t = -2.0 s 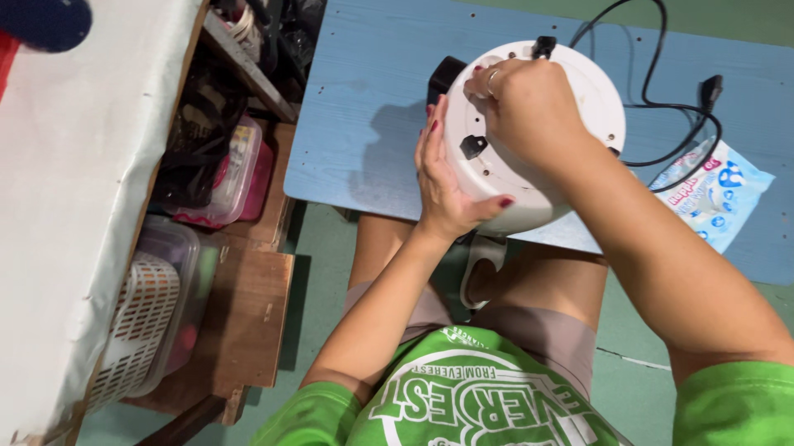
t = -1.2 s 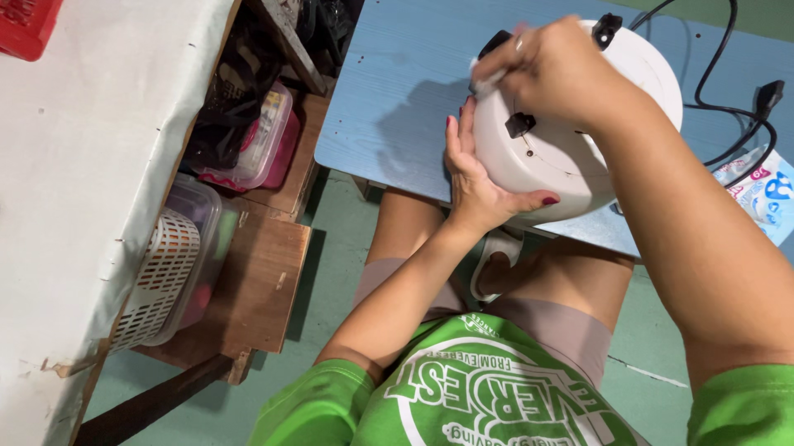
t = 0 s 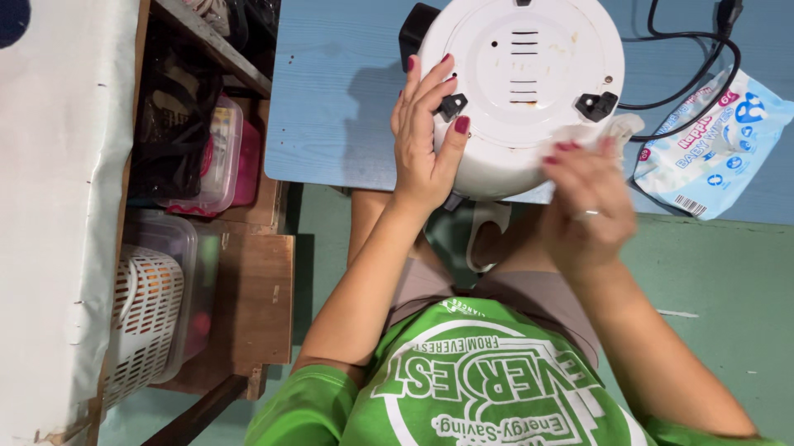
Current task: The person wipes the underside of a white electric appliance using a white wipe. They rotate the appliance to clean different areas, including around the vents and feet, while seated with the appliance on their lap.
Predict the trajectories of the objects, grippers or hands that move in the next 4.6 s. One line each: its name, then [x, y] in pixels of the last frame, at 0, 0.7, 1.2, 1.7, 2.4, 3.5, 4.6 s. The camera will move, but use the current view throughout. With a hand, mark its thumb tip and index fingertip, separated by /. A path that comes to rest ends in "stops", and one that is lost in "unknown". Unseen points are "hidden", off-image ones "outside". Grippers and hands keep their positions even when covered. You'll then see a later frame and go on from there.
white wet wipe: [568, 138] [541, 140] [556, 143] [628, 127] [591, 83] [485, 76] [580, 79]
left hand: [466, 119]/[453, 85] [454, 120]/[450, 91] [457, 121]/[453, 94] [456, 123]/[454, 94] [456, 125]/[452, 93] [470, 133]/[419, 69] [482, 132]/[444, 85]
right hand: [563, 170]/[545, 164] [534, 188]/[524, 169] [565, 181]/[550, 167] [616, 158]/[615, 137] [601, 87]/[589, 71] [501, 101]/[472, 89] [603, 86]/[584, 71]

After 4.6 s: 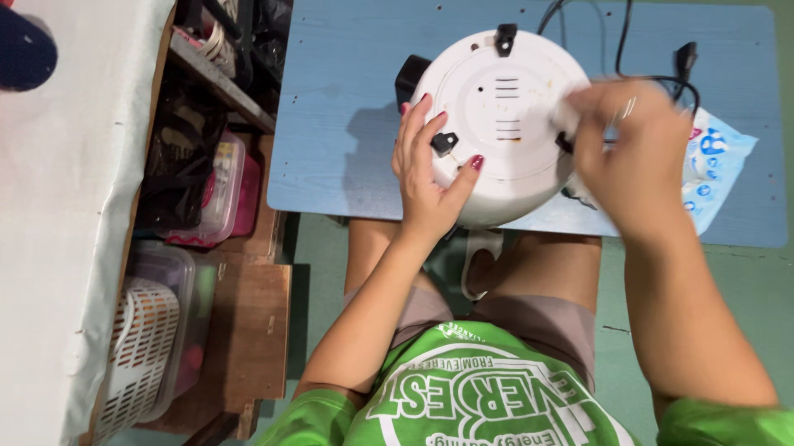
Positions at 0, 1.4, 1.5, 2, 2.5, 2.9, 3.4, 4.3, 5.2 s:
white wet wipe: [564, 114] hidden hidden [433, 57] [525, 20] [590, 89] [584, 95] [455, 52] [542, 83]
left hand: [478, 160]/[443, 118] [470, 158]/[449, 125] [470, 161]/[450, 125] [471, 165]/[450, 129] [467, 166]/[449, 128] [466, 165]/[449, 128] [471, 169]/[451, 134] stops
right hand: [585, 120]/[567, 107] [449, 95]/[433, 88] [455, 70]/[445, 62] [462, 65]/[437, 60] [537, 27]/[520, 15] [627, 92]/[596, 84] [593, 111]/[584, 104] [470, 69]/[451, 59] [558, 100]/[542, 73]

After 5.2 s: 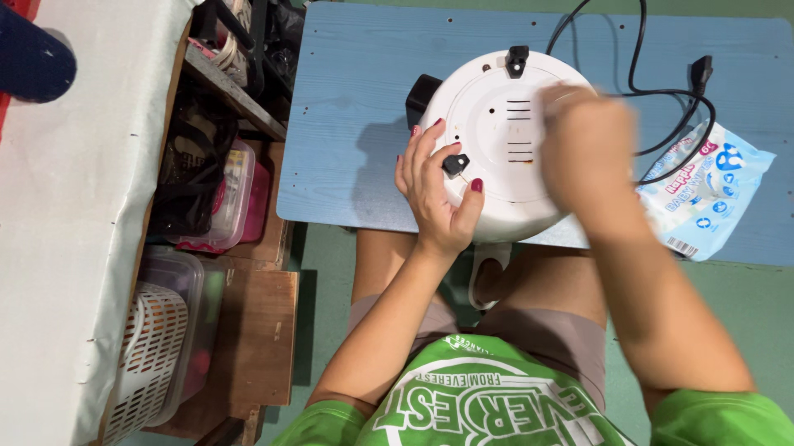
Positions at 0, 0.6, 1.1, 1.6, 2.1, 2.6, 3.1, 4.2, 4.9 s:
white wet wipe: [545, 102] [514, 122] [486, 141] [518, 192] [503, 195] [500, 193] [534, 208] [562, 193] [557, 113]
left hand: [476, 188]/[458, 150] [473, 185]/[412, 134] [438, 200]/[444, 133] [480, 181]/[453, 144] [472, 180]/[452, 146] [474, 180]/[456, 147] [473, 180]/[460, 149] [498, 176]/[459, 148] [478, 172]/[453, 151]
right hand: [561, 118]/[545, 91] [481, 126]/[453, 100] [477, 181]/[461, 158] [547, 223]/[519, 205] [491, 225]/[492, 214] [490, 233]/[481, 218] [520, 240]/[512, 236] [575, 212]/[553, 202] [579, 124]/[556, 119]

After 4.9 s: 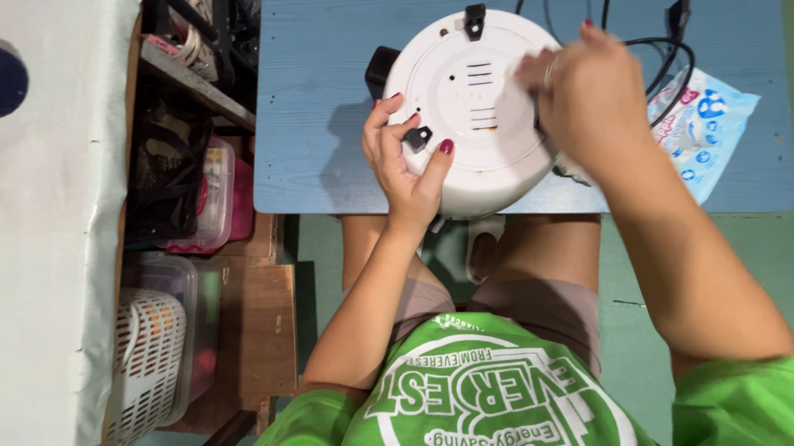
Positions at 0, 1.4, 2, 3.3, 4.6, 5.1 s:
white wet wipe: [526, 74] [477, 90] hidden [507, 51] [535, 173] [544, 120]
left hand: [449, 145]/[420, 125] [449, 147]/[423, 125] [451, 148]/[425, 124] [446, 147]/[418, 125] [446, 145]/[419, 122] [429, 143]/[424, 126]
right hand: [550, 84]/[526, 80] [498, 109]/[470, 90] [436, 99]/[413, 99] [540, 47]/[514, 47] [547, 190]/[540, 177] [570, 128]/[549, 113]

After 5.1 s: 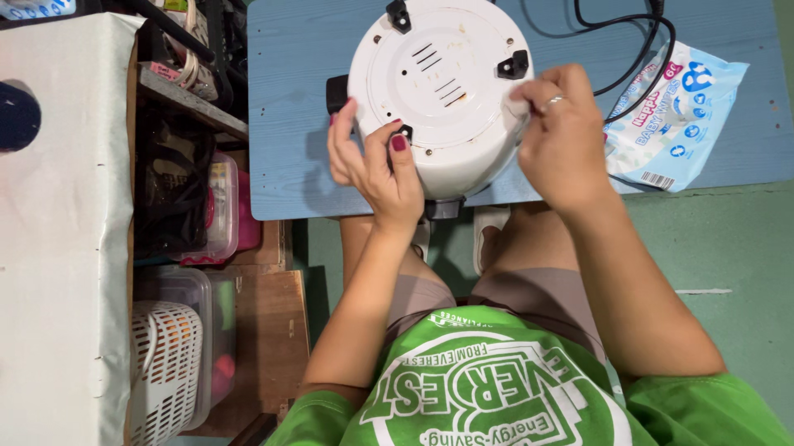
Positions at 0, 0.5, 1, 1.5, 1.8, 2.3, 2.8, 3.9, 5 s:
white wet wipe: [515, 108] [526, 98] [442, 157] [478, 154] [418, 218] [504, 194] [461, 216] [483, 154] [517, 114]
left hand: [401, 142]/[398, 126] [388, 170]/[409, 113] [394, 173]/[407, 115] [395, 177]/[407, 118] [379, 188]/[407, 123] [417, 193]/[420, 175] [452, 210]/[448, 199] [415, 153]/[408, 116] [431, 157]/[407, 122]
right hand: [542, 114]/[518, 101] [550, 117]/[532, 97] [450, 187]/[433, 157] [486, 183]/[471, 152] [440, 221]/[424, 202] [525, 197]/[506, 172] [474, 235]/[470, 200] [491, 170]/[482, 158] [520, 130]/[518, 112]

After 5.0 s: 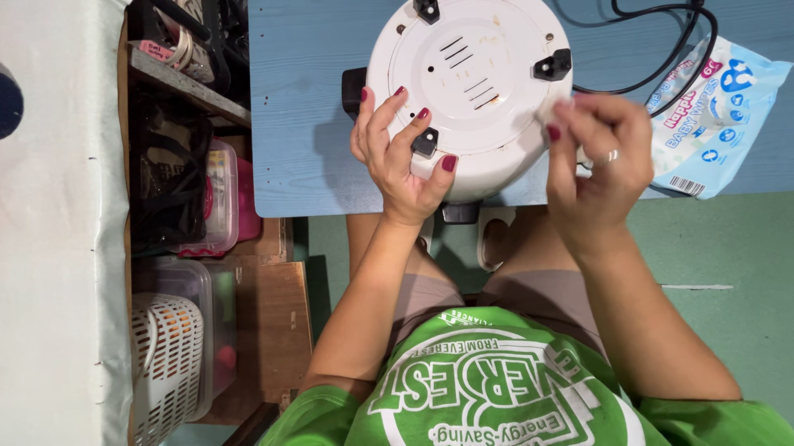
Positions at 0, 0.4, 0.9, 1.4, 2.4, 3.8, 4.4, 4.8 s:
white electric cooker with black feet: [469, 89] [470, 85] [471, 81] [466, 84] [466, 86] [463, 94] [463, 93] [447, 100]
white wet wipe: [551, 113] [506, 136] [471, 152] [475, 143] [533, 88] [465, 4] outside [385, 22]
left hand: [454, 155]/[429, 116] [452, 154]/[428, 116] [456, 149]/[429, 116] [448, 142]/[427, 115] [445, 146]/[427, 119] [446, 148]/[427, 118] [451, 150]/[426, 115] [447, 152]/[338, 121]
right hand: [552, 129]/[553, 111] [523, 176]/[496, 145] [503, 187]/[478, 163] [515, 156]/[491, 144] [561, 111]/[544, 95] outside outside [389, 1]/[381, 6]

